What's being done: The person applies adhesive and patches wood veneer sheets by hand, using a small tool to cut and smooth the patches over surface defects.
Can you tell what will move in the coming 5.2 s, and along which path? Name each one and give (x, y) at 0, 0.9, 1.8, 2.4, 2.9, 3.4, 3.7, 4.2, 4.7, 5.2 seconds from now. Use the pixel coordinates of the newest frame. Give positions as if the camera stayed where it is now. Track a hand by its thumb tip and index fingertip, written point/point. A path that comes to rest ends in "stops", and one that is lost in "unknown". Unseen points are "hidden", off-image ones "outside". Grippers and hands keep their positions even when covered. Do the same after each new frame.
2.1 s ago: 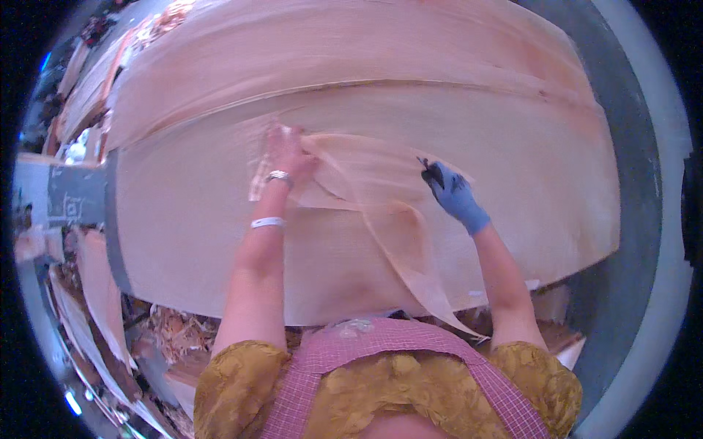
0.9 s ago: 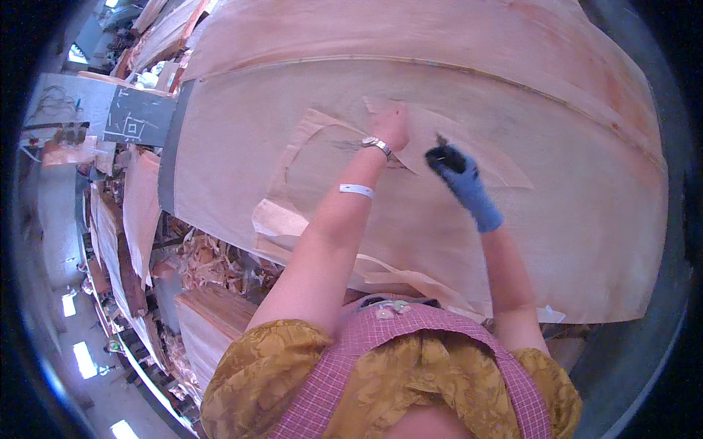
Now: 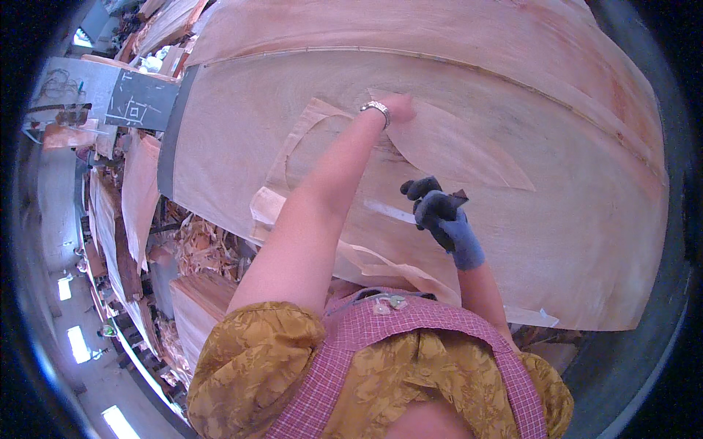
small dark knife: (453, 200) (434, 89) (437, 93) (452, 100) (513, 141) (504, 135) (522, 157) (497, 181) (426, 202) hidden
leaf-shaped veneer patch: (453, 148) (443, 142) (440, 141) (437, 134) stops
curved veneer offcut: (269, 206) (269, 206) (269, 206) (269, 206) (269, 206) (269, 206) (269, 206) (269, 206) (287, 213) (375, 235)
white tape strip: (389, 211) (424, 117) (428, 117) (447, 112) (495, 143) (496, 151) (504, 166) (476, 188) stops
left hand: (411, 113)/(408, 104) (418, 129)/(408, 98) (419, 127)/(424, 100) (421, 129)/(424, 101) (467, 155)/(483, 132) (477, 156)/(487, 142) (472, 143)/(484, 131) (461, 192)/(471, 173) (341, 255)/(340, 241) (236, 280)/(236, 267)
right hand: (421, 213)/(418, 204) (427, 102)/(434, 81) (429, 110)/(436, 106) (458, 115)/(465, 113) (500, 152)/(498, 154) (494, 149)/(499, 154) (506, 168)/(506, 176) (481, 187)/(501, 190) (411, 222)/(426, 203) (419, 336)/(427, 332)

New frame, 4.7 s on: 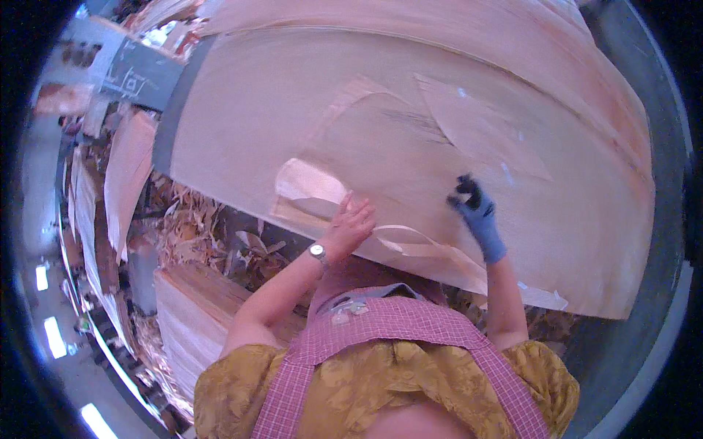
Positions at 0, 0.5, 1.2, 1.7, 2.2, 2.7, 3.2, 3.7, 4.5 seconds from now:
small dark knife: (466, 182) hidden hidden hidden (199, 204) (167, 147) (200, 120) (163, 183) hidden
curved veneer offcut: (316, 189) (396, 223) (440, 229) stops
large pale veneer sheet: (412, 165) (412, 165) (412, 165) (412, 165) (412, 165) (412, 165) (412, 165) (276, 103) (233, 116)
long bamboo stick: (439, 44) (439, 44) (439, 44) (439, 44) (439, 44) (398, 36) (369, 126) (309, 177) (305, 197)
left hand: (374, 236)/(374, 221) (251, 262)/(252, 247) (162, 193)/(165, 187) (155, 117)/(161, 111) (178, 84)/(188, 87) (248, 39)/(252, 26) (225, 38)/(226, 42) (235, 36)/(238, 35) (213, 41)/(216, 41)
right hand: (452, 200)/(464, 185) (441, 325)/(448, 321) (258, 216)/(267, 212) (244, 233)/(252, 237) (198, 204)/(202, 203) (166, 144)/(171, 141) (196, 118)/(206, 111) (159, 177)/(167, 174) (167, 195)/(172, 195)

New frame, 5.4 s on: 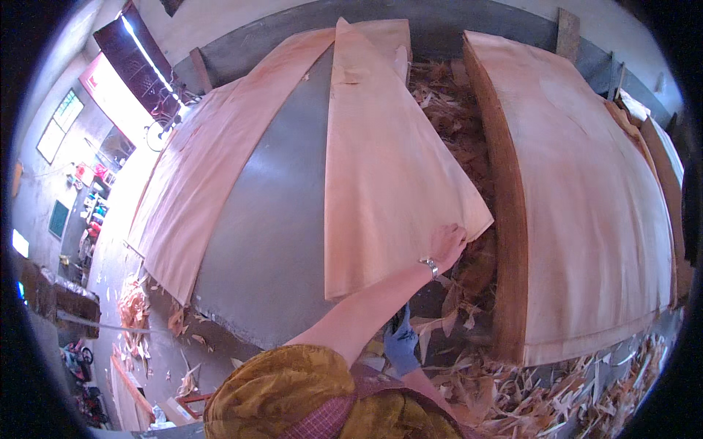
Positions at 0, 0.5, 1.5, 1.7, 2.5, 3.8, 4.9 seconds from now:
small dark knife: hidden hidden (559, 328) (593, 344) hidden hidden (637, 312)
leaf-shaped veneer patch: hidden hidden hidden hidden (622, 115) (628, 133) hidden
large pale veneer sheet: (390, 170) (392, 164) (489, 208) (533, 236) (620, 224) (621, 227) (603, 260)
long bamboo stick: (370, 243) (385, 275) hidden hidden hidden hidden hidden
left hand: (464, 241)/(460, 238) (448, 245)/(447, 236) (403, 295)/(392, 290) (397, 323)/(387, 331) (521, 320)/(522, 315) (557, 332)/(556, 331) (545, 329)/(541, 331)
right hand: (390, 322)/(402, 304) (383, 291)/(387, 283) (555, 333)/(546, 351) (587, 347)/(581, 361) (645, 333)/(642, 333) (641, 314)/(641, 311) (635, 314)/(637, 307)

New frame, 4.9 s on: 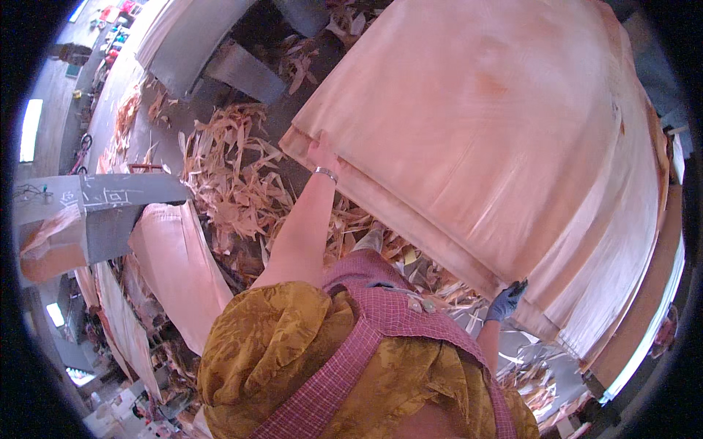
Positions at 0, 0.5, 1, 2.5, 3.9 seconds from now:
small dark knife: (521, 286) (526, 288) (521, 291) hidden (592, 306)
large pale veneer sheet: (472, 126) (475, 129) (452, 142) (516, 117) (525, 96)
long bamboo stick: hidden hidden hidden (591, 258) (649, 237)
left hand: (325, 131)/(324, 134) (325, 128)/(323, 131) (317, 130)/(316, 132) (462, 232)/(468, 206) (452, 218)/(457, 197)
right hand: (515, 283)/(526, 280) (521, 283)/(531, 279) (518, 283)/(526, 281) (514, 338)/(511, 340) (595, 304)/(588, 310)

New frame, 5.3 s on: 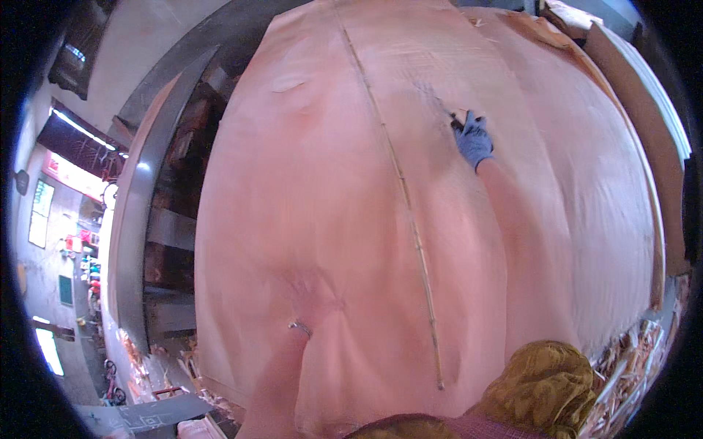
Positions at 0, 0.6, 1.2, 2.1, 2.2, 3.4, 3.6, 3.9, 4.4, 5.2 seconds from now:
small dark knife: (455, 121) (473, 83) (482, 177) (466, 328) hidden hidden hidden hidden hidden hidden
long bamboo stick: (400, 176) (400, 176) (400, 176) (393, 149) (366, 149) (149, 194) (132, 207) (128, 226) (151, 249) (170, 258)
wooden tape dispenser: hidden hidden hidden hidden hidden (61, 331) (62, 326) (59, 322) (52, 315) (50, 294)
left hand: (342, 304)/(313, 268) (342, 309)/(317, 273) (340, 299)/(314, 267) outside/(283, 436) outside (53, 332)/(56, 333) unknown
right hand: (454, 125)/(472, 112) (463, 82)/(466, 86) (609, 356)/(612, 352) (464, 341)/(465, 329) (433, 348)/(442, 341) (182, 321)/(188, 318) (166, 330)/(171, 329) (154, 334)/(160, 332) (161, 333)/(161, 329) (175, 333)/(180, 332)

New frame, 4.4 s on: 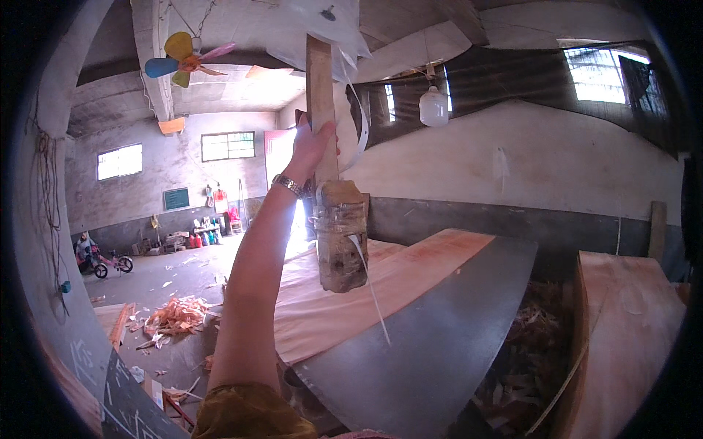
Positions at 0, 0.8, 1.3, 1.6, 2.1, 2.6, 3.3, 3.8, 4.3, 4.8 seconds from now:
long bamboo stick: (580, 357) (585, 373) (578, 373) (541, 358) (397, 337) (308, 333) (310, 306) (322, 297) stops
wooden tape dispenser: (341, 230) (395, 224) (393, 244) (375, 244) (361, 246) (361, 246) hidden hidden hidden hidden
large pink veneer sheet: (379, 291) (379, 291) (379, 291) (379, 291) (379, 291) (379, 291) (379, 291) (347, 334) (350, 326) (346, 327)
left hand: (332, 126)/(323, 122) (387, 128)/(375, 121) (392, 153)/(380, 147) (365, 155)/(354, 147) (284, 332)/(291, 335) (273, 354)/(270, 361) (272, 330)/(267, 331) (273, 334)/(277, 335) (302, 341)/(301, 346) (300, 340)/(296, 344)
right hand: outside/(532, 434) outside outside outside (359, 403)/(359, 407) (302, 359)/(324, 357) (304, 363)/(311, 370) (293, 350)/(303, 356) (296, 344)/(300, 349) (300, 353)/(302, 359)

